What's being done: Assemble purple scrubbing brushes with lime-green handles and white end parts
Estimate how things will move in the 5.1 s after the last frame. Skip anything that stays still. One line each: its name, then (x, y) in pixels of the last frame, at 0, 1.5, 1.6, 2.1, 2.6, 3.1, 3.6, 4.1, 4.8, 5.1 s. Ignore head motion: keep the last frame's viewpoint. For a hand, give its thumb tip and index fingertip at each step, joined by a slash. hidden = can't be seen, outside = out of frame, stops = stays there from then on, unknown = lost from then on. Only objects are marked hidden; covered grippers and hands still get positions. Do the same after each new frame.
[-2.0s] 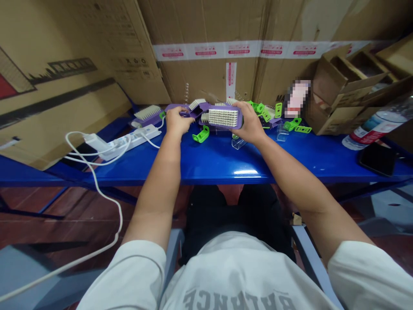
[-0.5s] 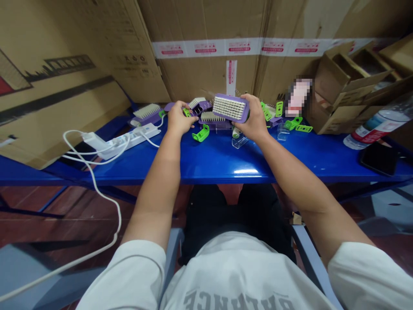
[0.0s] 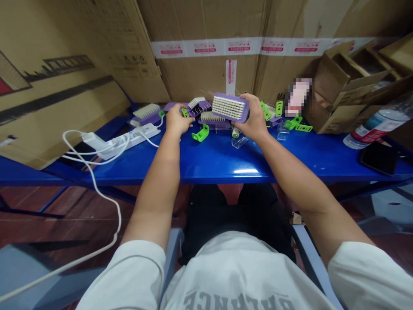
purple scrubbing brush with white bristles: (230, 108) (228, 109) (228, 109) (227, 110) (226, 111) (224, 113) stops
lime-green plastic handle piece: (185, 112) (183, 112) (184, 111) (188, 110) (191, 113) (192, 112) (193, 113) (194, 113) (197, 112) (198, 113)
left hand: (191, 123)/(188, 108) (190, 121)/(187, 107) (190, 122)/(188, 108) (191, 120)/(192, 104) (188, 113)/(193, 101) (191, 111)/(194, 101) (192, 113)/(195, 102) (193, 112)/(196, 107) (196, 112)/(199, 109) (197, 112)/(200, 109)
right hand: (231, 123)/(236, 98) (228, 124)/(233, 100) (228, 124)/(232, 100) (227, 124)/(231, 101) (227, 126)/(231, 101) (228, 127)/(230, 102) stops

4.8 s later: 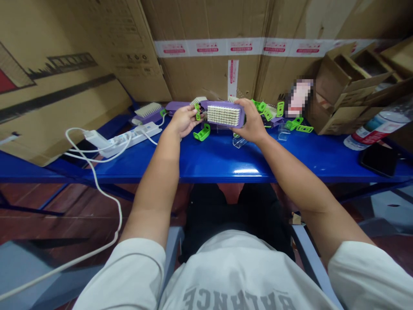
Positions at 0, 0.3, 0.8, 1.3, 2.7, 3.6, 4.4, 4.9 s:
left hand: (198, 112)/(201, 108) (199, 112)/(202, 108) (199, 112)/(203, 108) (198, 110)/(202, 107) (202, 114)/(205, 110) (204, 114)/(206, 111) stops

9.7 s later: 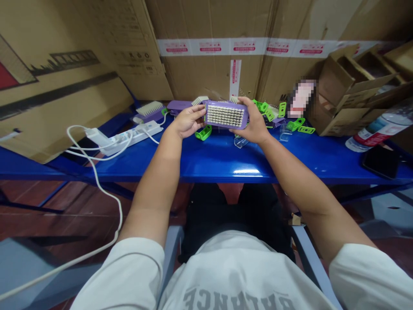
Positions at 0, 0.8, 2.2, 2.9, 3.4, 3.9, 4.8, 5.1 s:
left hand: (207, 110)/(209, 106) (207, 117)/(210, 110) (209, 114)/(210, 107) (209, 114)/(209, 111) (212, 114)/(212, 113) (213, 113)/(213, 113) (211, 111)/(212, 115) (211, 112)/(211, 116)

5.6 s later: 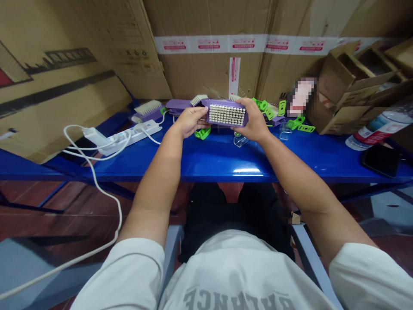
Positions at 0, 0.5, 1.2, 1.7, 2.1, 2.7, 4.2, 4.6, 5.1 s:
left hand: (212, 104)/(210, 115) (211, 105)/(212, 105) (214, 111)/(215, 107) (213, 115)/(211, 108) (211, 117)/(209, 111) (208, 114)/(210, 111) (207, 106)/(213, 115) (209, 120)/(209, 121) (208, 118)/(210, 116)
right hand: (228, 129)/(231, 103) (227, 129)/(231, 104) (228, 131)/(232, 103) (229, 129)/(233, 103) (228, 129)/(233, 102) (229, 131)/(233, 102) (227, 128)/(235, 93) (228, 128)/(237, 93) (229, 134)/(235, 105)

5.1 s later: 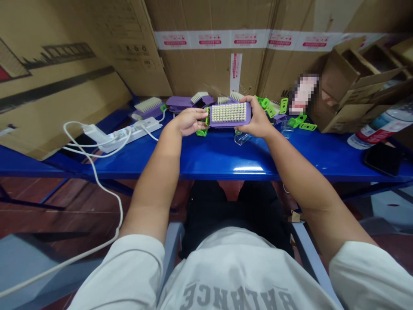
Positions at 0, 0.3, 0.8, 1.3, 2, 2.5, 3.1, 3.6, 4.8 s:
purple scrubbing brush with white bristles: (230, 115) (228, 116) (229, 115) (228, 115) (228, 115) (228, 116) (227, 116) (230, 105) (218, 109)
left hand: (209, 115)/(211, 114) (208, 115)/(210, 113) (208, 115)/(210, 110) (210, 113)/(210, 108) (209, 114)/(209, 108) (210, 115)/(210, 109) (208, 116)/(209, 112) (207, 99)/(202, 99) (216, 99)/(205, 84)
right hand: (230, 132)/(236, 102) (230, 133)/(230, 103) (230, 131)/(231, 106) (230, 131)/(231, 106) (233, 130)/(231, 106) (232, 131)/(231, 106) (231, 131)/(230, 106) (229, 127)/(237, 101) (223, 124)/(224, 110)

